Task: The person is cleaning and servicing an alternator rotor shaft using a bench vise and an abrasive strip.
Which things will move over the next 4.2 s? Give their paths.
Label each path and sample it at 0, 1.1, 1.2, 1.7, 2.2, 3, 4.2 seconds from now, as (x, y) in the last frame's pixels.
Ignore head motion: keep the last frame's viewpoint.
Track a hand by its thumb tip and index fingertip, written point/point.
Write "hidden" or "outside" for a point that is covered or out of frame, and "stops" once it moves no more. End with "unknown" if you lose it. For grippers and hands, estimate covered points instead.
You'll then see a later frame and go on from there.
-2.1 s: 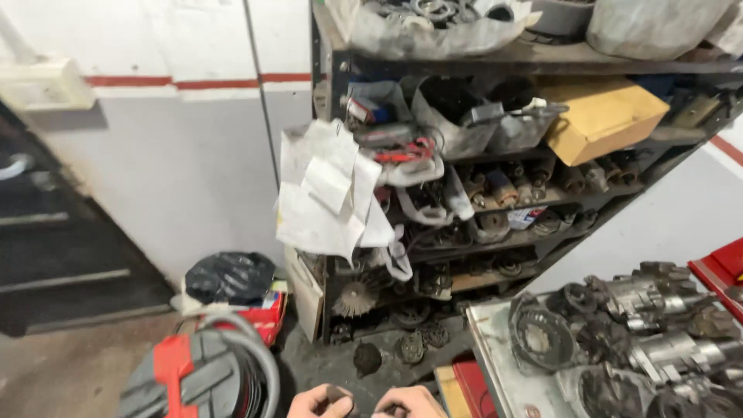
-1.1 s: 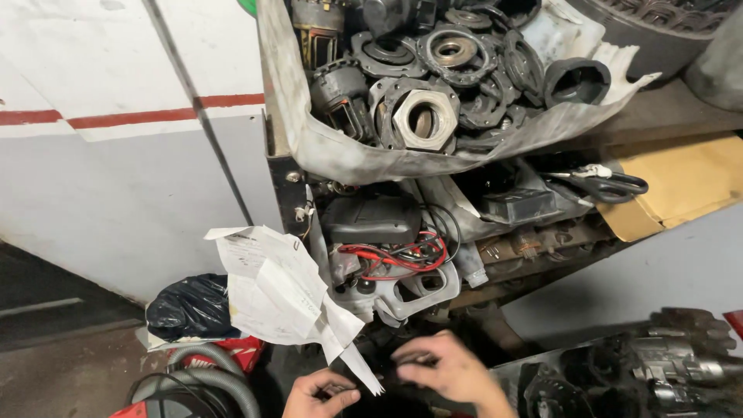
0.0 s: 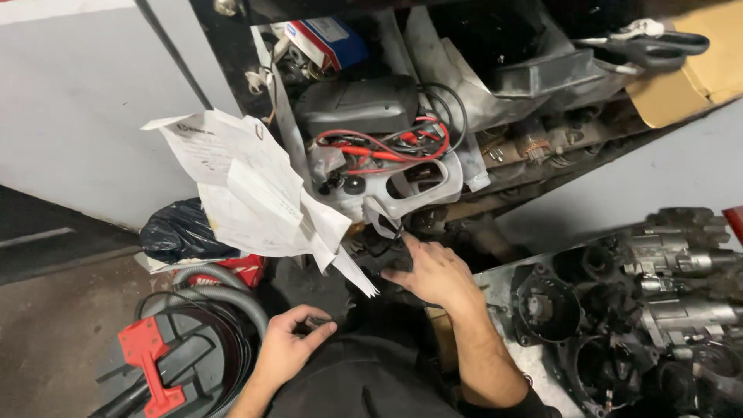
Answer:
gray abrasive strip: (313, 324) (362, 366) (364, 367) (359, 369) (375, 373) (362, 370) (373, 349)
cut-down gray plastic container with a small metal box: (493, 72) (493, 72) (493, 72) (493, 72) (493, 72) (493, 72) (527, 197)
left hand: (332, 327)/(327, 321) (351, 377)/(354, 363) (353, 379)/(356, 364) (349, 385)/(347, 362) (365, 392)/(364, 376) (375, 385)/(374, 358) (384, 362)/(379, 338)
right hand: (386, 272)/(410, 229) (369, 369)/(361, 355) (376, 368)/(365, 356) (375, 372)/(372, 347) (393, 369)/(391, 364) (475, 350)/(485, 339) (524, 238)/(564, 220)

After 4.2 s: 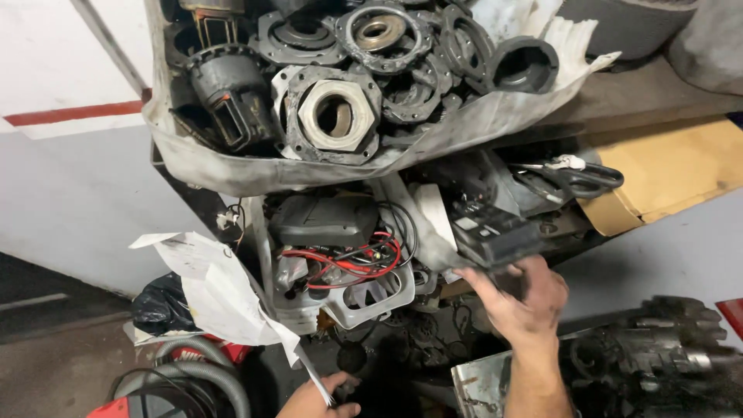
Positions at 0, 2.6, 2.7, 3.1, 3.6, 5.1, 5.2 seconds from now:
gray abrasive strip: (345, 396) (332, 412) outside outside (318, 406) outside outside
tan cardboard box: (664, 174) (496, 104) (482, 107) (459, 116) (480, 131) hidden hidden
cut-down gray plastic container with a small metal box: (464, 230) (226, 219) (226, 219) (226, 219) (226, 219) hidden hidden
left hand: (355, 411)/(352, 384) outside/(336, 408) outside/(336, 409) outside/(328, 411) outside/(337, 393) outside outside
right hand: (467, 270)/(500, 251) (475, 145)/(540, 128) (470, 140)/(536, 124) (450, 170)/(510, 149) (321, 364)/(333, 354) outside outside

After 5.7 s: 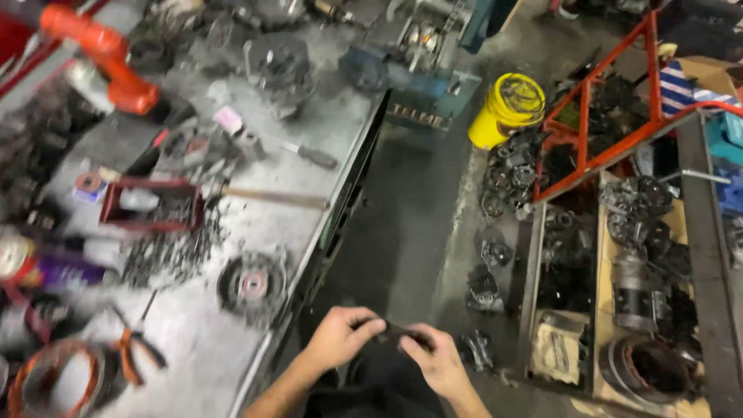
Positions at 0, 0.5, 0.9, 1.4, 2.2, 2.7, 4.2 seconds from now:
gray abrasive strip: (392, 332) (457, 182) (420, 135) (419, 77) (423, 78) (423, 78) (418, 83)
left hand: (383, 329)/(381, 327) (446, 179)/(442, 178) (424, 135)/(420, 137) (408, 73)/(407, 77) (418, 70)/(414, 83) (416, 69)/(410, 83) (409, 75)/(404, 89)
right hand: (403, 349)/(398, 334) (474, 185)/(471, 181) (477, 75)/(492, 58) (470, 99)/(489, 95) (431, 78)/(429, 86) (430, 76)/(430, 85) (424, 86)/(422, 94)

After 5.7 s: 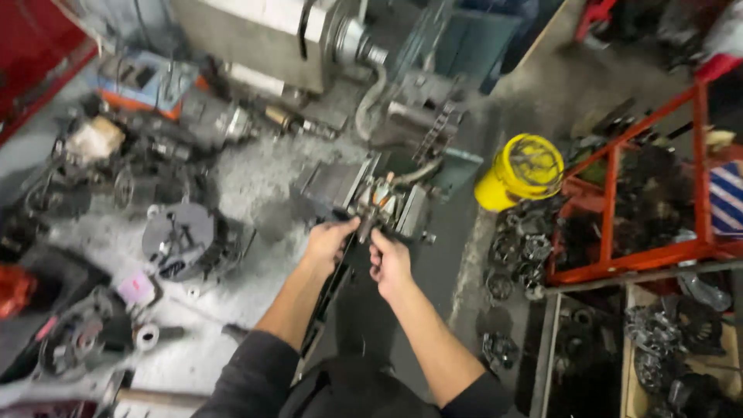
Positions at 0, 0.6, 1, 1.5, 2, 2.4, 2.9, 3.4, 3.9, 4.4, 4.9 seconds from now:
gray abrasive strip: (366, 228) (365, 224) (369, 228) (370, 228) (367, 245) (370, 238) (366, 246) (369, 245) (366, 242) (365, 241) (375, 236)
left hand: (358, 219)/(356, 228) (358, 216)/(353, 228) (363, 217)/(355, 228) (361, 220)/(356, 232) (351, 244)/(349, 242) (359, 232)/(357, 220) (365, 234)/(365, 230) (365, 234)/(363, 235) (362, 232)/(361, 231) (364, 234)/(364, 232) (374, 236)/(370, 228)
right hand: (376, 229)/(379, 242) (372, 228)/(374, 241) (374, 231)/(378, 243) (378, 233)/(381, 244) (381, 251)/(378, 249) (383, 249)/(389, 241) (361, 257)/(368, 228) (359, 266)/(366, 229) (358, 265)/(364, 227) (351, 269)/(360, 231) (378, 244)/(392, 233)

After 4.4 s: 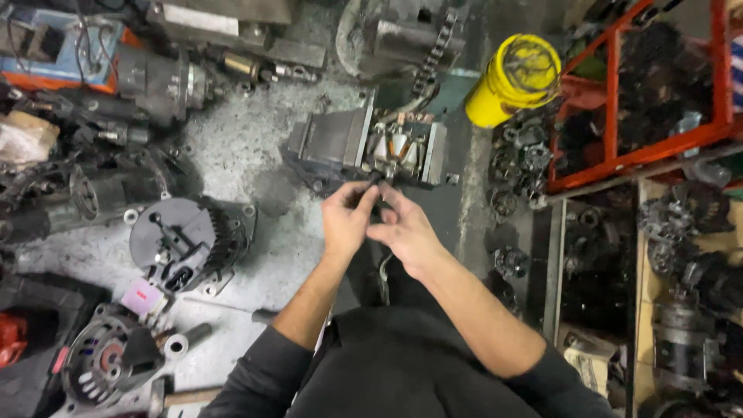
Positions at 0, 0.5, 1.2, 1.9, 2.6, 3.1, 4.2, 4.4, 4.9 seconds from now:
gray abrasive strip: (377, 197) (387, 190) (384, 193) (383, 189) (389, 191) (382, 187) (381, 183) (380, 183) (380, 172)
left hand: (374, 190)/(372, 186) (387, 191)/(380, 181) (371, 187)/(368, 182) (374, 187)/(371, 181) (394, 198)/(391, 186) (377, 187)/(375, 185) (387, 179)/(377, 179) (382, 180)/(372, 189) (390, 171)/(387, 187)
right hand: (370, 232)/(370, 188) (393, 198)/(405, 182) (406, 185)/(401, 188) (388, 180)/(392, 181) (400, 180)/(396, 176) (391, 176)/(393, 180) (396, 180)/(395, 180) (396, 197)/(393, 194) (450, 268)/(448, 270)

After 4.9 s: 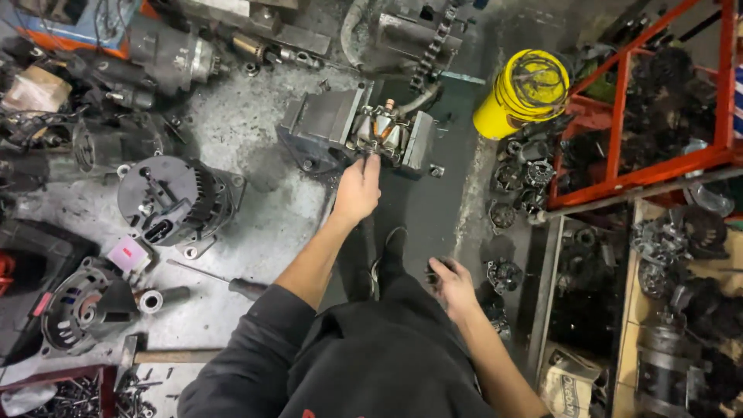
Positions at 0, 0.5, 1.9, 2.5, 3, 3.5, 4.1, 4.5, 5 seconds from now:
gray abrasive strip: (368, 159) (364, 161) (342, 147) (326, 152) (348, 153) (358, 158) (352, 158) (342, 200) (355, 210)
left hand: (377, 158)/(374, 175) (376, 160)/(368, 170) (364, 156)/(349, 162) (342, 164)/(334, 162) (356, 160)/(349, 171) (365, 167)/(359, 170) (366, 161)/(353, 166) (353, 202)/(339, 209) (357, 215)/(353, 209)
right hand: (433, 261)/(432, 264) (462, 276)/(460, 277) (484, 220)/(483, 228) (501, 223)/(498, 229) (483, 224)/(480, 233) (459, 240)/(455, 247) (440, 261)/(434, 268) (427, 258)/(424, 260) (367, 220)/(363, 205)

